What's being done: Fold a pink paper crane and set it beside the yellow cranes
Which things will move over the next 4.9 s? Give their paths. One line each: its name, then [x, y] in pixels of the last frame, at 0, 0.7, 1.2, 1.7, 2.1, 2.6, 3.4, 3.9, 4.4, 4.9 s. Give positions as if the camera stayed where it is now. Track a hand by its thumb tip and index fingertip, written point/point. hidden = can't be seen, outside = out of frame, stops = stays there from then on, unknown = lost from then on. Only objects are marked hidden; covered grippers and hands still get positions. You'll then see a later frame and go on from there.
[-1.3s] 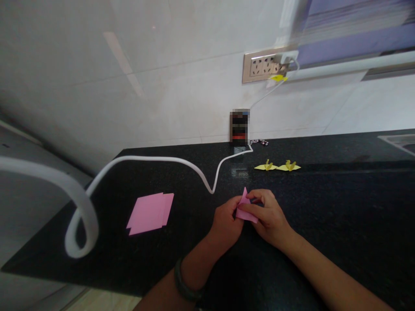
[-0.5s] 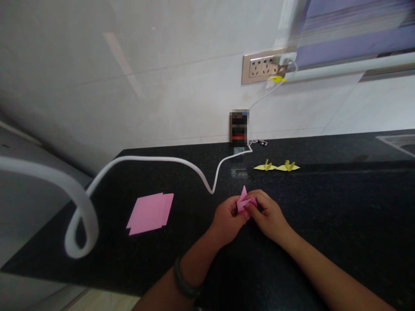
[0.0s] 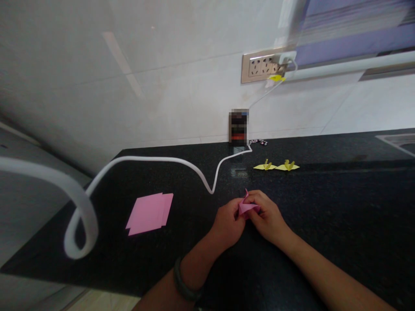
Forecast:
partly folded pink paper crane: [246, 206] [242, 207] [238, 202] [235, 205] [235, 209] [237, 212] [236, 206] stops
left hand: [245, 215]/[252, 203] [241, 209]/[243, 204] [238, 198]/[242, 199] [241, 203]/[242, 207] [242, 207]/[243, 205] [243, 210]/[244, 208] [238, 202]/[239, 202] [237, 204]/[239, 206] [235, 201]/[239, 206] [239, 200]/[241, 206]
right hand: [251, 209]/[244, 206] [253, 200]/[248, 195] [246, 203]/[244, 205] [245, 207]/[245, 211] [247, 209]/[246, 211] [249, 209]/[248, 212] [243, 209]/[245, 216] [247, 207]/[242, 205] [245, 210]/[237, 205] [244, 212]/[238, 210]

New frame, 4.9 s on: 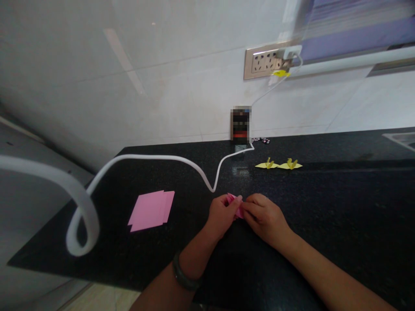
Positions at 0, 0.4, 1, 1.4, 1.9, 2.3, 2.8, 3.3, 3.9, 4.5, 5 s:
partly folded pink paper crane: [237, 206] [237, 203] [245, 202] [249, 205] [249, 204] [250, 205] [249, 209] stops
left hand: [241, 198]/[242, 205] [236, 197]/[238, 197] [243, 204]/[245, 197] [245, 205]/[247, 202] [245, 206]/[247, 203] [245, 205]/[246, 204] [244, 202]/[249, 200] [244, 203]/[248, 204] [244, 203]/[247, 206] stops
right hand: [245, 210]/[239, 209] [246, 207]/[244, 201] [252, 205]/[243, 200] [253, 203]/[250, 201] [254, 204]/[253, 200] [257, 200]/[250, 197] [256, 199]/[250, 197] [256, 199]/[249, 196] [255, 200]/[249, 199] [256, 200]/[252, 205] [255, 200]/[251, 202]

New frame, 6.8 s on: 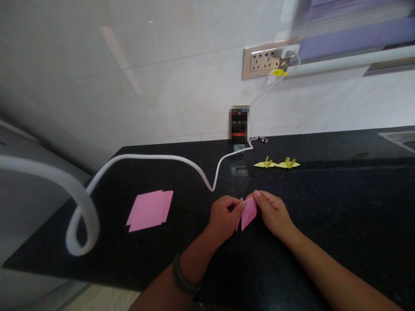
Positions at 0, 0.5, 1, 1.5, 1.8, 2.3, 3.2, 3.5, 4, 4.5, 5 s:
partly folded pink paper crane: [248, 212] [247, 205] [244, 202] [244, 203] [244, 203] [243, 204] [238, 201] [240, 200] [240, 202] [239, 204] [241, 207]
left hand: [244, 203]/[244, 208] [243, 202]/[241, 194] [240, 205]/[243, 194] [241, 206]/[244, 194] [241, 205]/[244, 195] [239, 204]/[240, 193] [242, 205]/[234, 184] [244, 200]/[244, 195] [240, 198]/[241, 201] [240, 200]/[243, 205] [242, 203]/[245, 207]
right hand: [256, 193]/[248, 201] [251, 198]/[250, 199] [248, 204]/[242, 203] [248, 205]/[243, 205] [249, 203]/[243, 204] [249, 205]/[242, 205] [248, 201]/[244, 199] [246, 198]/[246, 201] [245, 202]/[244, 205] stops

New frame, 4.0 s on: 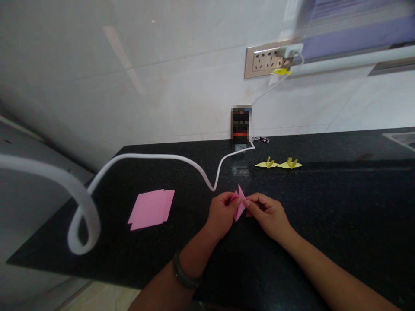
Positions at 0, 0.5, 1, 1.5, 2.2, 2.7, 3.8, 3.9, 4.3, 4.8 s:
partly folded pink paper crane: [241, 202] [240, 205] [242, 208] [244, 210] [245, 212] [248, 202] [249, 206] stops
left hand: [241, 199]/[242, 202] [241, 201]/[244, 206] [243, 203]/[245, 208] [245, 206]/[248, 212] [248, 208]/[249, 212] [240, 197]/[245, 198] [246, 203]/[245, 206] [245, 203]/[245, 207] [243, 199]/[247, 204] [245, 202]/[248, 207]

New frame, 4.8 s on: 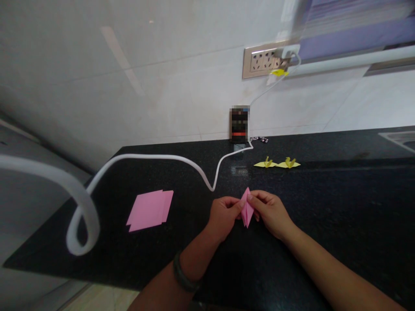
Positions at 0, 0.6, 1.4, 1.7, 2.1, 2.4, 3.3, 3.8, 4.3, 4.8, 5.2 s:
partly folded pink paper crane: [246, 207] [247, 210] [246, 208] [243, 201] [236, 198] [236, 200] [242, 198] [243, 200] [245, 205] [244, 208] [244, 211]
left hand: [244, 202]/[247, 206] [245, 204]/[245, 209] [244, 203]/[243, 209] [241, 199]/[241, 201] [236, 197]/[233, 195] [237, 198]/[229, 188] [243, 201]/[242, 192] [243, 200]/[243, 194] [241, 198]/[243, 200] [240, 199]/[241, 198] [240, 201]/[241, 200]
right hand: [250, 196]/[246, 203] [249, 197]/[244, 204] [251, 194]/[250, 207] [247, 201]/[243, 205] [249, 200]/[250, 196] [247, 203]/[250, 194] [248, 200]/[245, 200] [249, 200]/[245, 201] [249, 197]/[244, 196] [247, 202]/[244, 203] [247, 205]/[242, 204]

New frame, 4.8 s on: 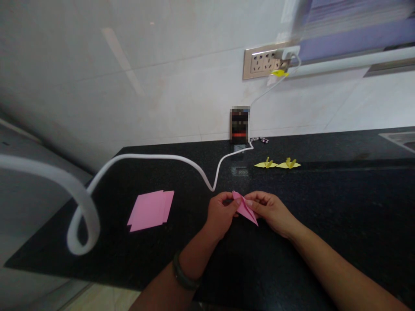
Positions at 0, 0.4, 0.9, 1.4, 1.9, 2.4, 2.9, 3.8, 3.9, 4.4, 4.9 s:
partly folded pink paper crane: [244, 208] [245, 211] [244, 211] [244, 213] [244, 214] [244, 214] [243, 216] [244, 217] [243, 217] [247, 212] [246, 214]
left hand: [241, 200]/[241, 199] [241, 202]/[242, 201] [237, 197]/[239, 198] [238, 197]/[241, 199] [236, 196]/[238, 198] [243, 201]/[243, 203] [240, 198]/[242, 205] [238, 197]/[242, 211] [234, 194]/[241, 210] [245, 203]/[239, 189] [244, 202]/[246, 200]
right hand: [248, 202]/[245, 203] [247, 205]/[242, 205] [248, 206]/[244, 207] [247, 209]/[244, 208] [247, 209]/[244, 209] [247, 208]/[244, 209] [245, 211]/[243, 211] [245, 210]/[243, 212] [245, 211]/[243, 212] [247, 204]/[247, 205] [248, 205]/[249, 208]

